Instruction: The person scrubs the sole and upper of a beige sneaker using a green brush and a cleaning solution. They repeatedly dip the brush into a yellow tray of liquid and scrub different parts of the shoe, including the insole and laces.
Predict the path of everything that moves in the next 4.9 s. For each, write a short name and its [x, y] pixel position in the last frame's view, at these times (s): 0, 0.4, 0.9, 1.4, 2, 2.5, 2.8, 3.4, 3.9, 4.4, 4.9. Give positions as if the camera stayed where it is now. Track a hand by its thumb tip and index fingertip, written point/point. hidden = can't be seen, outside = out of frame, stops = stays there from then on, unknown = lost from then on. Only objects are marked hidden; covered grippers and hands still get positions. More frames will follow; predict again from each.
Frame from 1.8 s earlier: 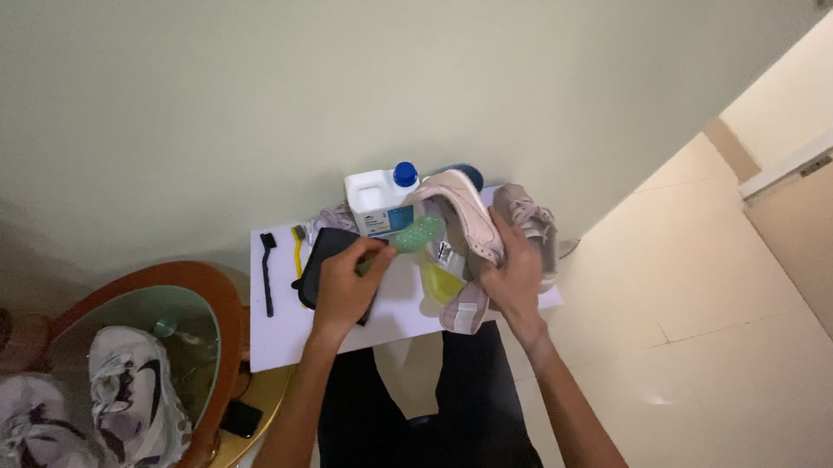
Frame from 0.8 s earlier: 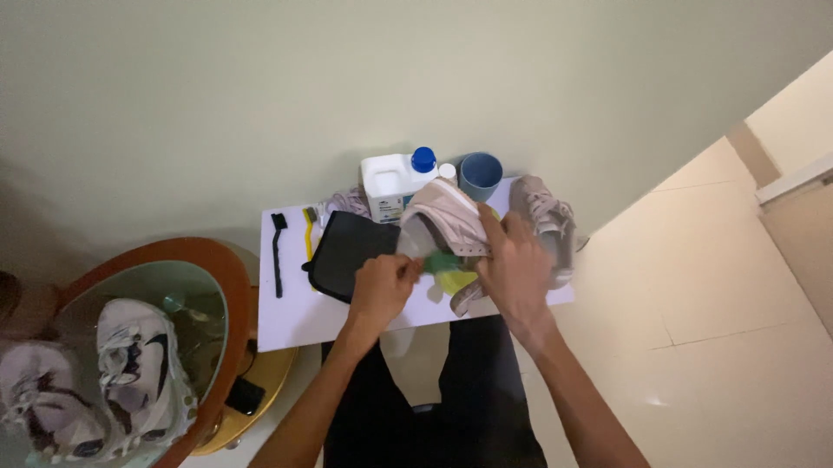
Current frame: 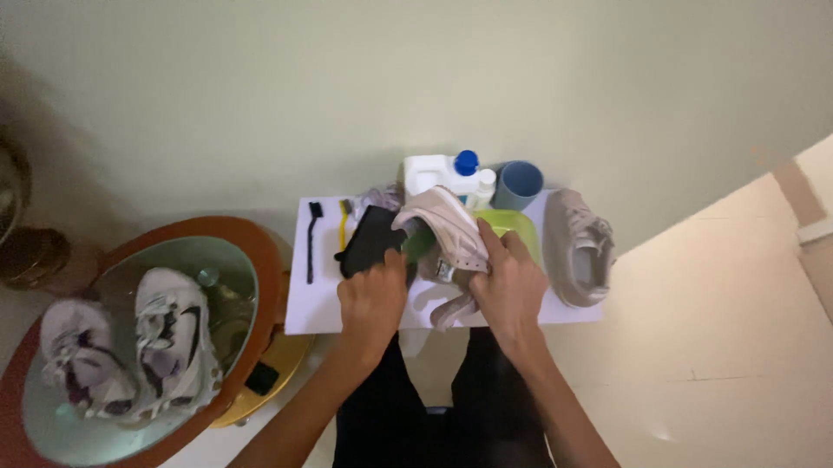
beige sneaker: [450, 247] [431, 249] [424, 254] [437, 259] [448, 265] [418, 269] [417, 272] [412, 273] stops
green scrub brush: [415, 248] [398, 245] [398, 276] [362, 249] [409, 272] [380, 246] [376, 240] [375, 250] [393, 249] [384, 271] [384, 252]
black zip pouch: [374, 244] [354, 250] [350, 253] [362, 260] [383, 272] [435, 250] stops
left hand: [399, 254]/[393, 279] [382, 256]/[378, 275] [380, 276]/[375, 306] [345, 263]/[358, 292] [400, 294]/[419, 289] [371, 255]/[398, 261] [396, 255]/[385, 263] [376, 260]/[371, 279] [386, 249]/[364, 268] [374, 267]/[352, 282] [374, 249]/[354, 260]
right hand: [489, 269]/[480, 222] [469, 277]/[460, 228] [464, 284]/[457, 235] [473, 289]/[471, 241] [475, 290]/[470, 253] [443, 290]/[443, 248] [442, 288]/[450, 249] [411, 285]/[393, 270] [406, 293]/[389, 283] [401, 283]/[393, 282] [406, 295]/[395, 287]

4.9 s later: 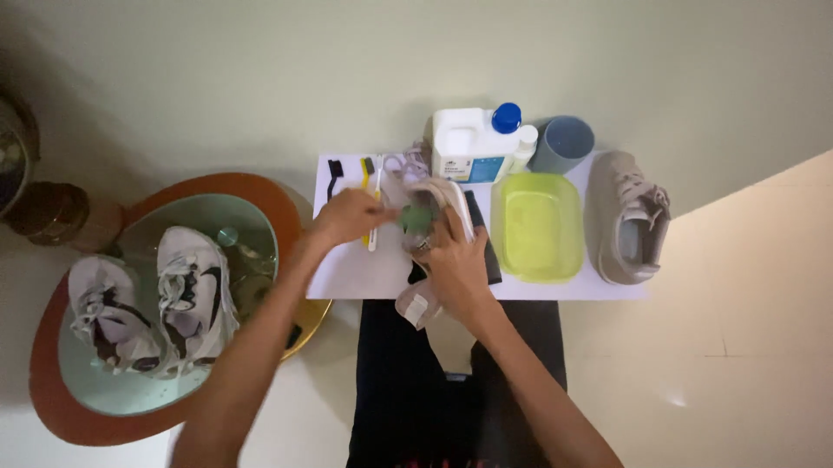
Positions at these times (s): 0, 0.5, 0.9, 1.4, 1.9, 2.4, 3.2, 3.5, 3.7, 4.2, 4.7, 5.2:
green scrub brush: [409, 217] [414, 205] [413, 208] [404, 235] [400, 248] [405, 219] [398, 241] [401, 253] [405, 205] [415, 205] [419, 217] [413, 202]
left hand: [398, 214]/[376, 224] [409, 206]/[385, 225] [404, 209]/[380, 228] [401, 234]/[379, 254] [387, 244]/[363, 260] [389, 220]/[368, 235] [374, 240]/[361, 251] [387, 250]/[361, 264] [394, 205]/[372, 227] [401, 213]/[385, 219] [407, 219]/[393, 220] [403, 204]/[395, 173]
right hand: [430, 264]/[419, 255] [441, 264]/[422, 268] [440, 262]/[424, 262] [432, 260]/[419, 264] [429, 262]/[422, 261] [443, 265]/[423, 270] [441, 265]/[421, 275] [445, 264]/[426, 276] [445, 263]/[424, 275] [438, 261]/[421, 274] [445, 266]/[422, 272] [461, 274]/[419, 267]

